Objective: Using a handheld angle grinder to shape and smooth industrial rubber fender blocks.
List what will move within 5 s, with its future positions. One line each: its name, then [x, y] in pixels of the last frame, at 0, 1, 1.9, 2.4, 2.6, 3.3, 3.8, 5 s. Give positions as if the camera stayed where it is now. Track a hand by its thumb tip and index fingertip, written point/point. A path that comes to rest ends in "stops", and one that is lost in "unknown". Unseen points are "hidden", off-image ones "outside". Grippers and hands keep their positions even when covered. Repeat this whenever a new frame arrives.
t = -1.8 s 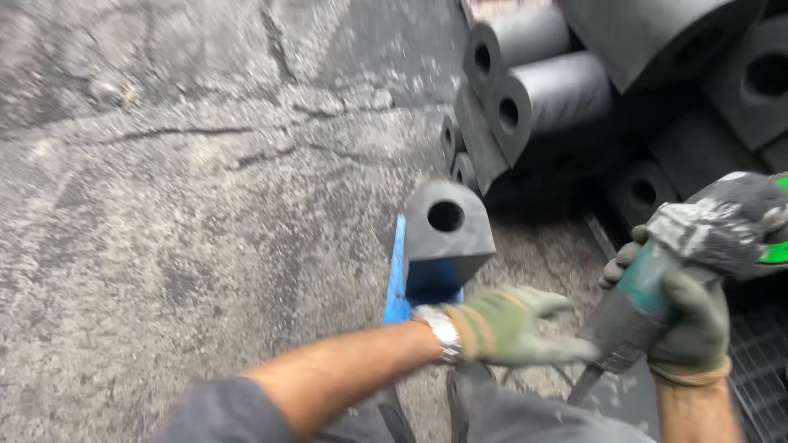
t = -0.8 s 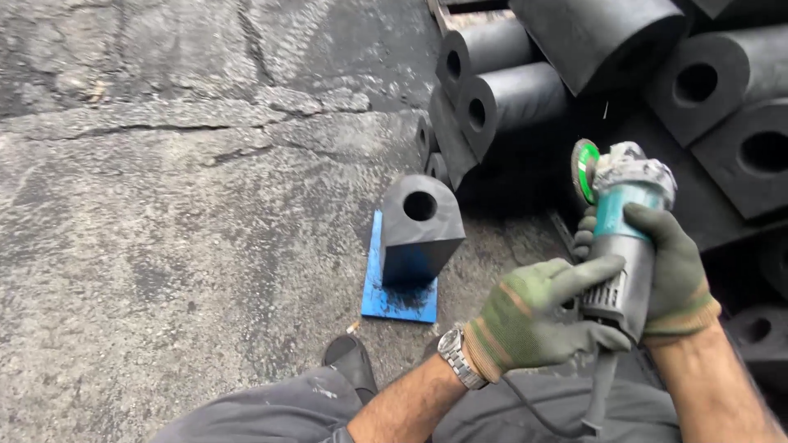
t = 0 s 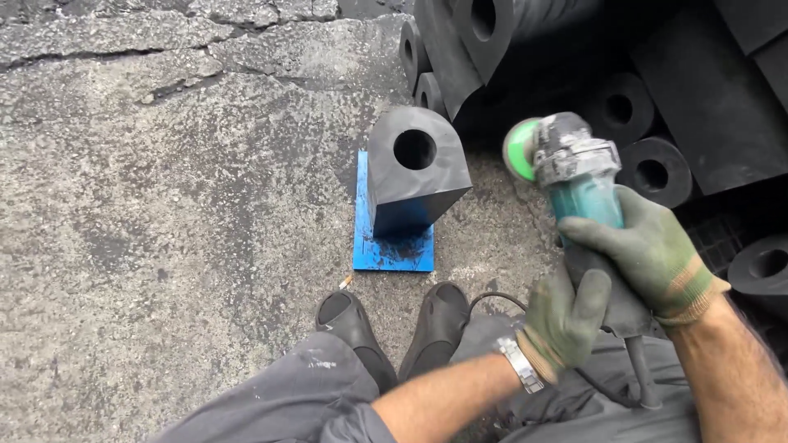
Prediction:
teal angle grinder with green disc: [587, 215] [558, 248] [517, 262] [515, 261] [512, 263] [523, 259] [525, 243] [448, 235]
D-shaped black rubber fender block: [412, 172] [396, 149] [397, 134] [392, 136] [387, 135] [385, 135] [380, 142] [374, 141]
left hand: [591, 264]/[587, 265] [410, 228]/[408, 198] [415, 223]/[384, 172] [415, 225]/[380, 173] [416, 227]/[378, 173] [415, 228]/[357, 167] [413, 227]/[356, 172] [402, 230]/[355, 178]
right hand: [566, 222]/[577, 209] [542, 260]/[549, 245] [496, 277]/[515, 256] [491, 272]/[517, 253] [483, 274]/[519, 256] [497, 268]/[527, 249] [501, 255]/[524, 234] [427, 256]/[447, 226]

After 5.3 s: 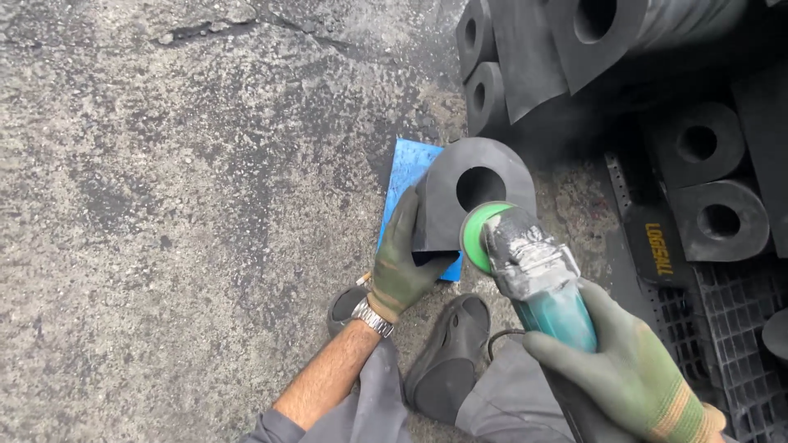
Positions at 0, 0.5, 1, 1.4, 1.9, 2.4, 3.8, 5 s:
teal angle grinder with green disc: [554, 315] [572, 319] [579, 310] [604, 306] [580, 321] [588, 310] [571, 306] [565, 338]
D-shaped black rubber fender block: [474, 201] [474, 201] [470, 203] [473, 200] [472, 191] [472, 194] [449, 217] [454, 216]
left hand: [448, 254]/[409, 195] [452, 257]/[411, 193] [449, 254]/[410, 190] [442, 254]/[413, 202] [468, 251]/[467, 195] [466, 256]/[467, 198] [409, 206]/[387, 165] [409, 200]/[398, 173]
right hand: [531, 340]/[551, 288] [550, 341]/[573, 301] [557, 327]/[573, 297] [585, 316]/[598, 290] [564, 343]/[576, 305] [568, 326]/[582, 299] [547, 320]/[567, 298] [550, 364]/[564, 309]

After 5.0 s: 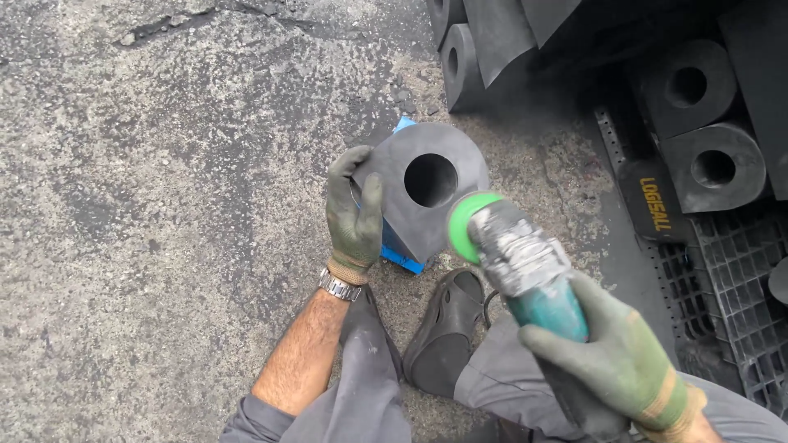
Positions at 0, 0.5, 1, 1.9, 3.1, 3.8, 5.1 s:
teal angle grinder with green disc: [544, 308] [550, 286] [566, 249] [564, 267] [579, 328] [587, 316] [583, 335]
D-shaped black rubber fender block: [424, 192] [423, 192] [423, 193] [424, 193] [421, 193] [447, 208] [450, 205]
left hand: [375, 180]/[362, 152] [375, 180]/[362, 152] [376, 182]/[364, 153] [379, 184]/[365, 153] [428, 199]/[333, 152] [417, 192]/[416, 159] [404, 191]/[408, 165]
right hand: [529, 335]/[544, 278] [531, 310]/[545, 269] [547, 269]/[558, 239] [541, 287]/[557, 262] [559, 349]/[571, 306] [570, 337]/[589, 286] [560, 360]/[589, 310]

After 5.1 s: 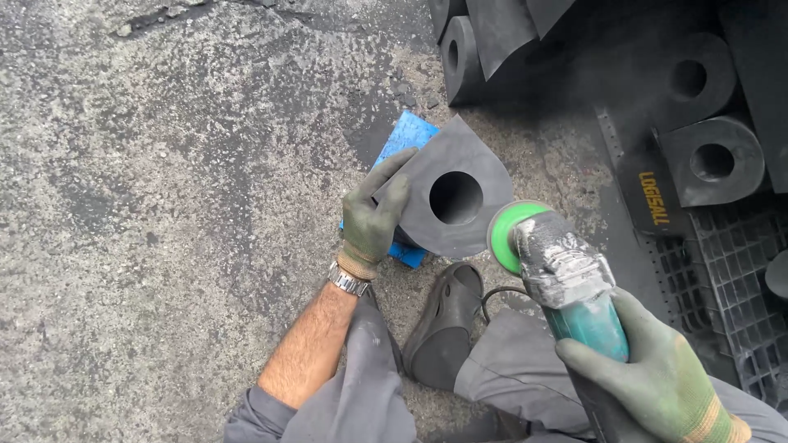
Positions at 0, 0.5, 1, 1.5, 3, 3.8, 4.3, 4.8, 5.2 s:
teal angle grinder with green disc: [582, 324] [574, 332] [586, 325] [582, 319] [545, 316] [591, 296] [561, 313] [556, 303] [571, 285]
D-shaped black rubber fender block: [449, 194] [450, 198] [452, 196] [448, 194] [447, 193] [432, 194] stops
left hand: [403, 180]/[407, 154] [403, 181]/[408, 153] [403, 181]/[410, 158] [399, 182]/[408, 154] [397, 179]/[404, 156] [421, 205]/[377, 146] [423, 195]/[409, 118] [424, 186]/[408, 114] [407, 156]/[402, 110]
right hand: [559, 348]/[589, 299] [552, 354]/[579, 303] [560, 345]/[585, 300] [556, 341]/[577, 295] [528, 345]/[542, 278] [563, 306]/[589, 277] [543, 338]/[564, 281] [533, 326]/[557, 281] [551, 310]/[566, 270]

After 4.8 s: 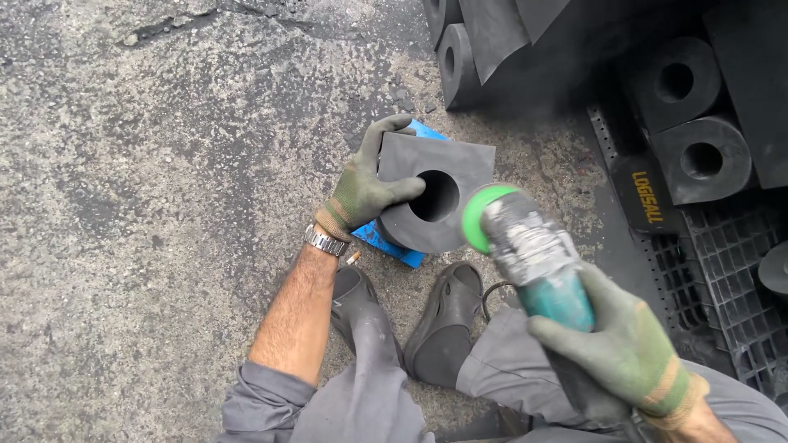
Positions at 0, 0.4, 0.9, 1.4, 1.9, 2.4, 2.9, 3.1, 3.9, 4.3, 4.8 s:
teal angle grinder with green disc: [553, 299] [566, 280] [558, 284] [594, 259] [577, 276] [573, 271] [549, 263] [544, 269] [521, 294] [517, 291] [507, 209]
left hand: [421, 187]/[404, 118] [404, 158]/[399, 114] [401, 158]/[398, 112] [435, 214]/[367, 155] [406, 193]/[411, 118] [409, 164]/[408, 122] [394, 152]/[407, 125] [394, 151]/[407, 125] [366, 152]/[392, 133] [348, 184]/[373, 159] [350, 188]/[374, 160]
right hand: [531, 322]/[553, 277] [547, 305]/[562, 266] [539, 310]/[553, 262] [573, 271]/[590, 248] [557, 299]/[576, 255] [557, 292]/[571, 253] [529, 290]/[542, 250] [529, 295]/[538, 254] [507, 326]/[514, 271] [497, 325]/[511, 278] [483, 227]/[501, 194]

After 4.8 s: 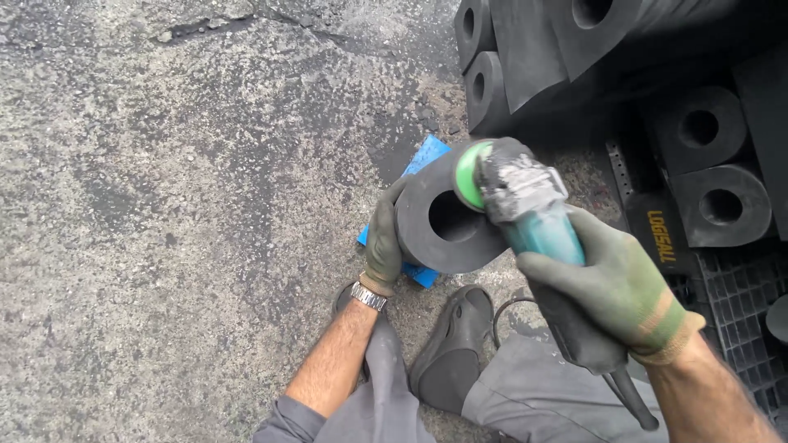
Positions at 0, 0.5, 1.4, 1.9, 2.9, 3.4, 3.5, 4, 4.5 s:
teal angle grinder with green disc: [542, 241] [533, 220] [645, 301] [586, 355] [552, 328] [574, 351] [558, 359] [596, 390] [563, 288]
D-shaped black rubber fender block: [454, 212] [452, 213] [470, 235] [448, 220] [445, 224] [449, 226] [448, 223] stops
left hand: [382, 205]/[404, 180] [381, 202]/[405, 180] [498, 297]/[486, 247] [437, 225]/[433, 232] [395, 211]/[407, 173] [394, 208]/[406, 174] stops
right hand: [519, 256]/[534, 226] [509, 234]/[521, 204] [659, 328]/[613, 298] [584, 398]/[597, 336] [544, 364]/[574, 289] [572, 392]/[592, 310] [553, 396]/[574, 319] [592, 430]/[626, 352] [560, 319]/[571, 255]

